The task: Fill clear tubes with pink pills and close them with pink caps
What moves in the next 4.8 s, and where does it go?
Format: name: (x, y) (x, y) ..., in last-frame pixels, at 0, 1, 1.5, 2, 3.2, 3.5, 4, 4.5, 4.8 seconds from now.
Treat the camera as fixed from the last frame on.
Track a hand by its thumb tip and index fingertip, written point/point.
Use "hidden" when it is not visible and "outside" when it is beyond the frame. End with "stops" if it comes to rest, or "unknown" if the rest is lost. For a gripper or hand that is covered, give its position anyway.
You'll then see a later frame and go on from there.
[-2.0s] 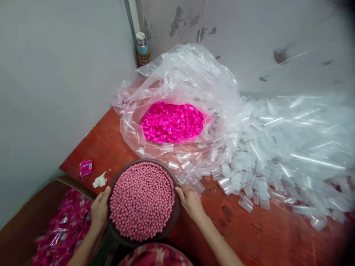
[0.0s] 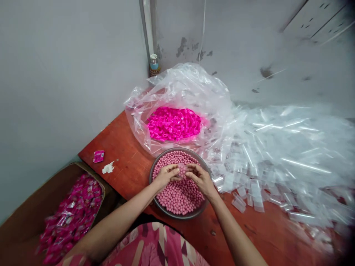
clear plastic tube: (183, 171) (172, 158) (169, 150) (175, 155) (178, 175) (177, 174) (144, 162) (146, 159) (146, 159)
pink cap: hidden hidden (187, 137) (179, 148) (181, 170) (178, 166) (144, 153) stops
left hand: (179, 172)/(182, 168) (169, 151)/(172, 151) (168, 147)/(170, 146) (177, 152)/(180, 150) (177, 174)/(180, 178) (176, 169)/(177, 175) (148, 158)/(148, 157) unknown
right hand: (188, 175)/(187, 168) (187, 131)/(188, 130) (185, 133)/(187, 133) (181, 151)/(179, 146) (179, 187)/(179, 163) (174, 179)/(178, 160) (213, 182)/(216, 175) (229, 186)/(231, 188) (229, 187)/(231, 187)

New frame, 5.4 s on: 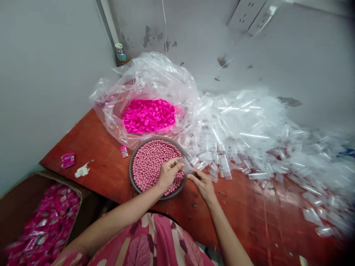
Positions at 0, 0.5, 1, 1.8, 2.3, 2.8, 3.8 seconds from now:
clear plastic tube: (186, 168) (145, 154) (154, 163) (152, 153) (143, 144) (145, 141) (154, 158)
left hand: (181, 161)/(182, 158) (143, 151)/(143, 148) (149, 165)/(149, 158) (150, 157)/(154, 152) (140, 142)/(144, 140) (140, 138)/(147, 137) (154, 160)/(156, 154)
right hand: (189, 177)/(188, 171) (169, 164)/(167, 167) (159, 165)/(159, 162) (159, 156)/(155, 146) (166, 124)/(165, 124) (165, 125)/(166, 122) (160, 156)/(157, 153)

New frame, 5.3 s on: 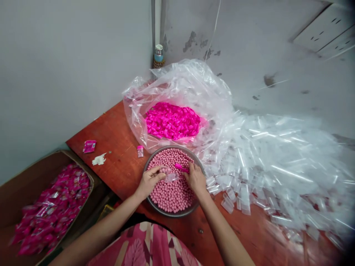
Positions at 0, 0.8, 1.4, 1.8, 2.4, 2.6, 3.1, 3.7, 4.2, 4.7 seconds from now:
clear plastic tube: (166, 171) (171, 173) (176, 177) (174, 176) (178, 178) (177, 180) (180, 182) (139, 155) (141, 160) (141, 160)
pink cap: (181, 168) (177, 171) (181, 175) (179, 174) (184, 176) (181, 178) (184, 181) (142, 149) (143, 154) (143, 154)
clear plastic tube: hidden hidden hidden hidden hidden hidden hidden (234, 199) (197, 176) (171, 167)
left hand: (165, 174)/(167, 167) (172, 176)/(176, 170) (176, 178)/(181, 173) (178, 177)/(182, 177) (181, 179)/(185, 173) (180, 180)/(185, 175) (184, 181)/(189, 178) (142, 152)/(139, 148) (165, 170)/(167, 163) (164, 177)/(169, 172)
right hand: (185, 171)/(186, 164) (181, 176)/(177, 168) (185, 182)/(181, 172) (181, 181)/(178, 170) (191, 177)/(187, 170) (188, 177)/(181, 171) (190, 180)/(186, 174) (232, 202)/(233, 198) (202, 182)/(197, 175) (173, 167)/(171, 164)

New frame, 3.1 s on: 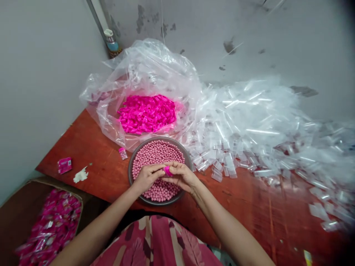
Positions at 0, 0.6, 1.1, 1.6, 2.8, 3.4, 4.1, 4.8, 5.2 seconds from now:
clear plastic tube: (164, 173) (122, 159) (125, 163) stops
pink cap: (168, 171) (123, 152) (126, 157) stops
clear plastic tube: hidden (219, 170) (180, 160) (158, 160) (150, 165) (149, 155) (157, 167) (155, 167) (153, 167)
pink cap: hidden hidden hidden hidden hidden (163, 125) (159, 162) (155, 160) (149, 160)
left hand: (164, 171)/(169, 166) (122, 156)/(119, 152) (146, 166)/(148, 159) (148, 173)/(152, 167) (141, 159)/(145, 156) (140, 152)/(144, 149) (155, 169)/(158, 174) (148, 168)/(153, 162) (143, 166)/(148, 166)
right hand: (168, 169)/(164, 165) (218, 173)/(218, 169) (185, 165)/(180, 161) (157, 160)/(155, 158) (158, 141)/(158, 139) (159, 125)/(158, 123) (161, 170)/(153, 162) (153, 178)/(152, 157) (147, 175)/(148, 155)

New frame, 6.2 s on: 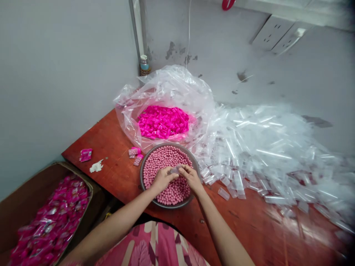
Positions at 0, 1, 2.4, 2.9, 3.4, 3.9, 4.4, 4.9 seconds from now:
clear plastic tube: (175, 171) (168, 173) (164, 162) (156, 158) (161, 155) (167, 169) stops
pink cap: hidden hidden hidden (164, 128) (163, 144) (171, 165) (169, 164) (168, 164)
left hand: (177, 175)/(177, 174) (169, 177)/(171, 171) (164, 164)/(167, 160) (154, 159)/(156, 155) (159, 156)/(162, 152) (169, 170)/(170, 174) (168, 175)/(170, 180) (168, 167)/(171, 166)
right hand: (180, 169)/(178, 167) (181, 154)/(180, 154) (174, 154)/(173, 146) (162, 128)/(164, 126) (167, 149)/(164, 145) (175, 172)/(170, 166) (172, 176)/(162, 165) (164, 175)/(169, 158)

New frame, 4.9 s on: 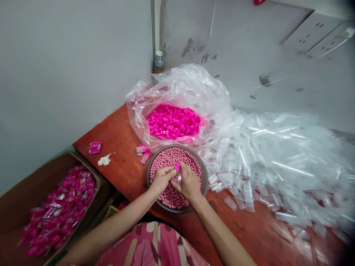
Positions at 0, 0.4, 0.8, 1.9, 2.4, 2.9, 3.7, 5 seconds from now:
clear plastic tube: (176, 175) (162, 160) (140, 159) stops
pink cap: (177, 167) (165, 154) (135, 158) stops
clear plastic tube: (178, 181) (178, 181) (175, 179) (170, 168) (179, 174) (172, 165) (164, 158) (173, 176)
pink cap: hidden hidden hidden hidden hidden hidden (186, 134) (176, 169)
left hand: (178, 171)/(180, 170) (163, 160)/(163, 155) (161, 164)/(163, 156) (166, 170)/(167, 163) (178, 174)/(181, 170) (170, 166)/(171, 163) (164, 156)/(166, 155) (174, 173)/(178, 170)
right hand: (173, 178)/(179, 162) (178, 175)/(186, 157) (177, 182)/(181, 179) (173, 170)/(171, 168) (184, 177)/(181, 169) (180, 166)/(180, 162) (186, 134)/(187, 134) (178, 181)/(175, 165)

